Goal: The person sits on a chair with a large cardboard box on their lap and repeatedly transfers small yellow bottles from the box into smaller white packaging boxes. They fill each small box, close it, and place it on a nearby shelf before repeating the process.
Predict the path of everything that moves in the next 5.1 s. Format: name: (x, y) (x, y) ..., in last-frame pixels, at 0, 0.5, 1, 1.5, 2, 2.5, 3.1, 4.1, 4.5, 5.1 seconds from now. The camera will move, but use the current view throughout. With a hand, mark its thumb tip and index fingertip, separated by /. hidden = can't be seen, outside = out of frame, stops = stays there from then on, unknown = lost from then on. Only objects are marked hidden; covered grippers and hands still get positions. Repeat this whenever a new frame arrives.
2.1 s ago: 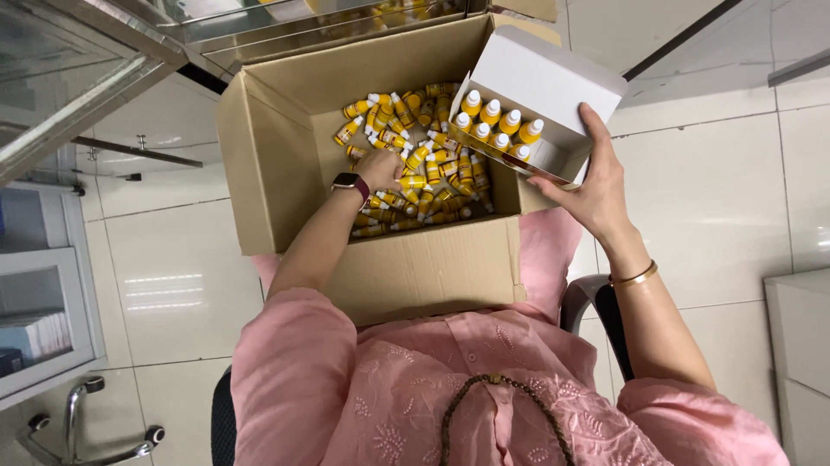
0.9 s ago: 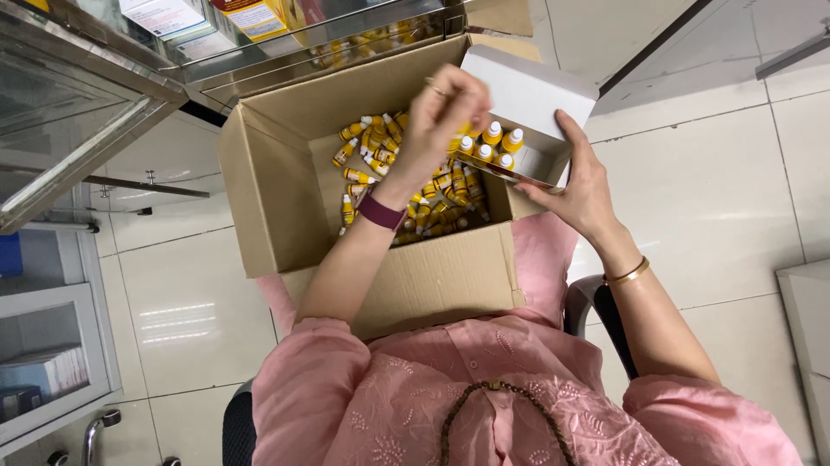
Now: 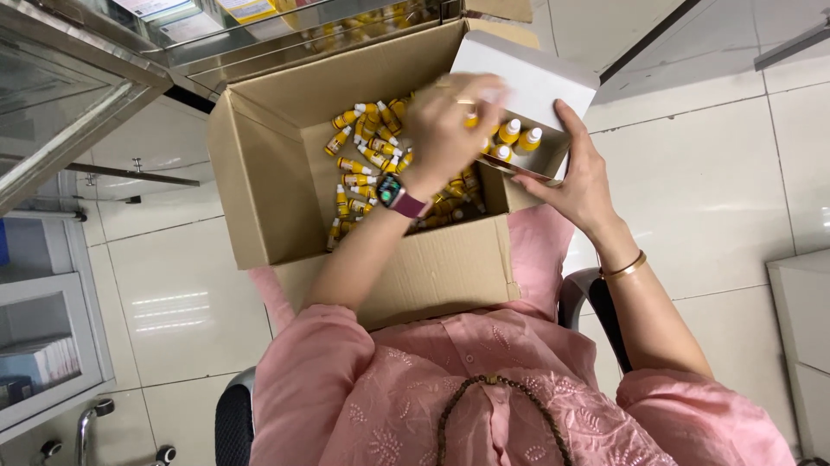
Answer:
yellow and white packaging box: (521, 119) (510, 118) (512, 115) (515, 117) (521, 114) (520, 108) (513, 117) (514, 117) (511, 116) (518, 100)
small yellow bottle with white cap: hidden hidden (395, 142) (370, 106) (524, 148) (528, 155) (520, 161) stops
small yellow bottle with white cap: hidden hidden hidden hidden hidden hidden hidden (334, 100) (397, 83) (555, 144)
left hand: (502, 99)/(494, 92) (409, 162)/(409, 151) (403, 156)/(400, 149) (371, 76)/(375, 87) (529, 137)/(530, 116) (532, 162)/(529, 148) (377, 131)/(376, 129) (346, 88)/(351, 95) (414, 79)/(409, 68) (560, 150)/(559, 135)

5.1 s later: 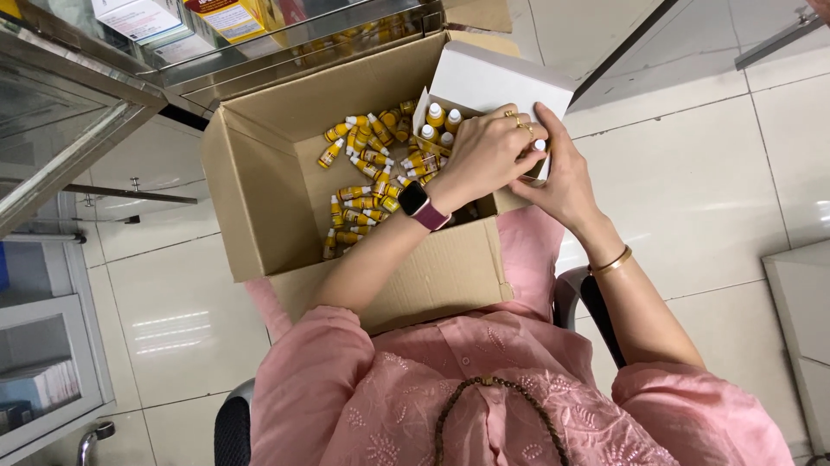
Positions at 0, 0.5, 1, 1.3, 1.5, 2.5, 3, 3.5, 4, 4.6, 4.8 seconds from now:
yellow and white packaging box: (499, 106) (499, 120) (494, 121) (496, 122) (495, 122) (499, 118) (497, 109) (495, 120) (495, 124) (491, 139) (488, 140)
small yellow bottle with white cap: hidden hidden hidden (417, 160) (415, 145) (472, 135) (534, 156) (521, 164) (524, 167) hidden hidden
left hand: (541, 152)/(540, 137) (447, 110)/(454, 104) (415, 172)/(407, 154) (415, 164)/(411, 158) (405, 142)/(405, 139) (479, 122)/(482, 116) (541, 160)/(532, 149) (442, 105)/(434, 79) (431, 117)/(434, 101) (433, 113)/(438, 97) (425, 112)/(442, 98)
right hand: (508, 181)/(540, 105) (501, 184)/(540, 106) (502, 184)/(541, 107) (504, 184)/(542, 107) (503, 185)/(543, 108) (501, 181)/(540, 102) (506, 178)/(538, 102) (501, 179)/(541, 100) (567, 157)/(591, 84) (535, 147)/(540, 119) (540, 156)/(525, 142)

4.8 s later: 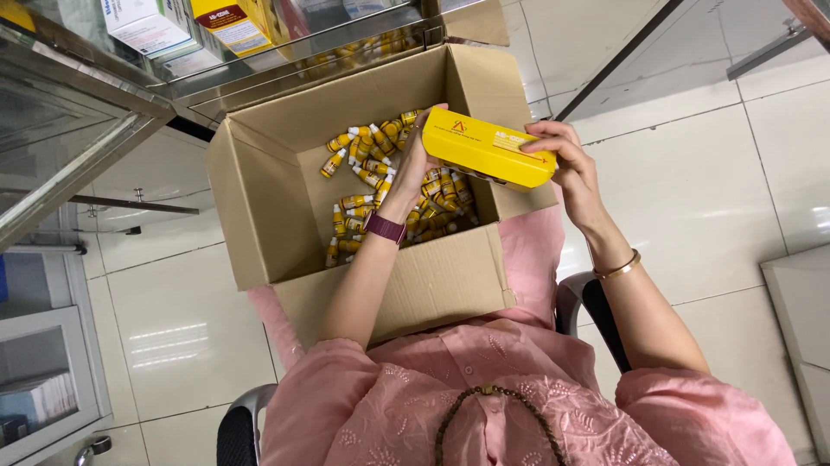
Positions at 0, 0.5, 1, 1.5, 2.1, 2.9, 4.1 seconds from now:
yellow and white packaging box: (490, 149) (493, 147) (490, 145) (491, 145) (488, 161) outside (287, 26)
left hand: (428, 121)/(444, 108) (426, 124)/(441, 105) (445, 139)/(438, 106) (447, 143)/(441, 106) (443, 189)/(451, 145) (320, 31)/(273, 23) outside
right hand: (542, 165)/(527, 151) (519, 171)/(516, 143) (520, 169)/(517, 142) (529, 161)/(515, 149) (548, 156)/(554, 116) (543, 150)/(525, 144) (535, 159)/(522, 152)

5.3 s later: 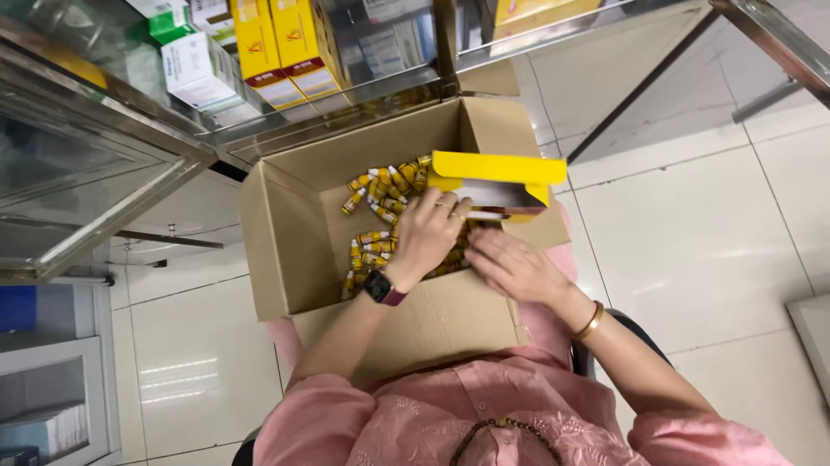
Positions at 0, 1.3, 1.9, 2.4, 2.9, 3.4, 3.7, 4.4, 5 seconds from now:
yellow and white packaging box: (493, 188) (510, 171) (502, 172) (506, 174) (503, 174) (507, 174) stops
small yellow bottle with white cap: hidden hidden hidden (395, 192) (390, 169) (453, 165) stops
left hand: (455, 216)/(463, 199) (467, 201)/(434, 148) (420, 242)/(421, 221) (380, 176)/(391, 177) (389, 150)/(398, 154) (463, 167)/(456, 162) (433, 141)/(425, 131) (413, 237)/(417, 235) (370, 151)/(376, 156)
right hand: (485, 268)/(473, 247) (520, 224)/(556, 160) (517, 238)/(560, 159) (519, 232)/(563, 163) (519, 231)/(562, 161) (515, 231)/(557, 159) (514, 233)/(556, 159) (518, 232)/(561, 161) (519, 231)/(563, 159)

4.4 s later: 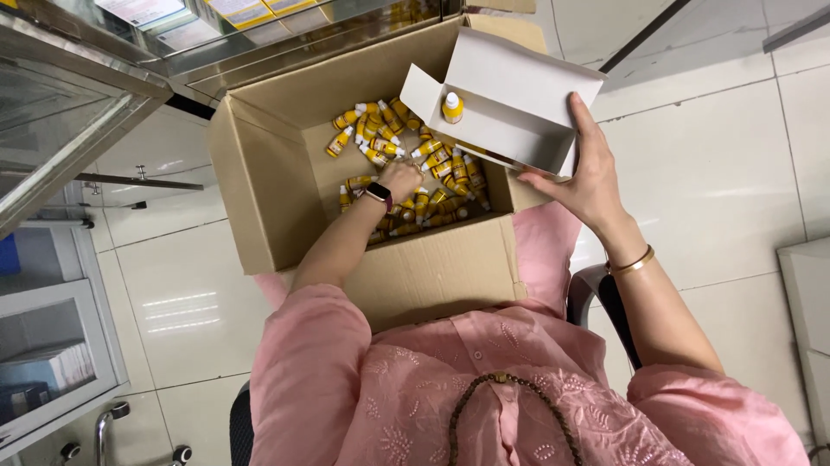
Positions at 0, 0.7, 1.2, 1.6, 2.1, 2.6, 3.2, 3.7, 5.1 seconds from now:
small yellow bottle with white cap: hidden (353, 118) (466, 113) (444, 116) stops
small yellow bottle with white cap: hidden hidden hidden hidden hidden hidden (360, 111) (446, 99) (467, 113)
left hand: (408, 184)/(412, 181) (351, 89)/(359, 95) (462, 118)/(454, 103) (454, 118)/(444, 107) (364, 71)/(360, 91) (393, 164)/(393, 158) (364, 93)/(364, 104) (448, 93)/(445, 77) (365, 162)/(374, 155)

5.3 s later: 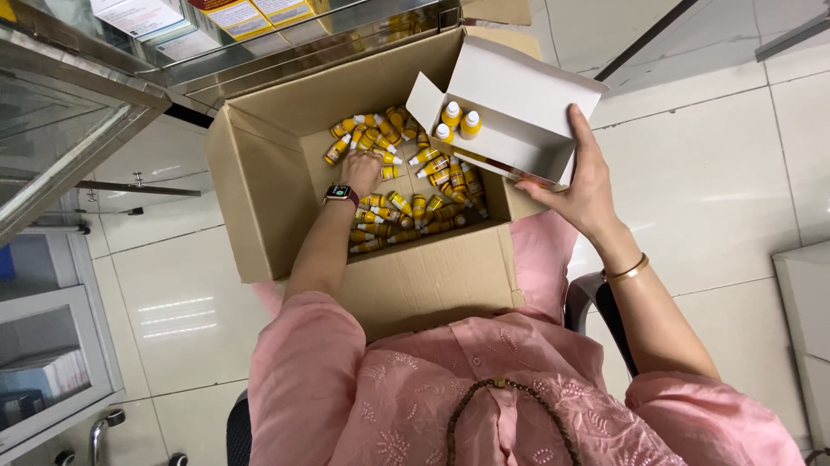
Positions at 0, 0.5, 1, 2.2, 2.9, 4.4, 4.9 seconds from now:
small yellow bottle with white cap: hidden hidden (373, 134) (481, 121) (462, 143) stops
small yellow bottle with white cap: hidden hidden hidden hidden hidden (342, 109) (448, 116)
left hand: (372, 174)/(376, 170) (388, 197)/(386, 178) (379, 145)/(373, 128) (484, 125)/(471, 112) (471, 116)/(451, 111) (327, 93)/(345, 88) (454, 123)/(457, 109)

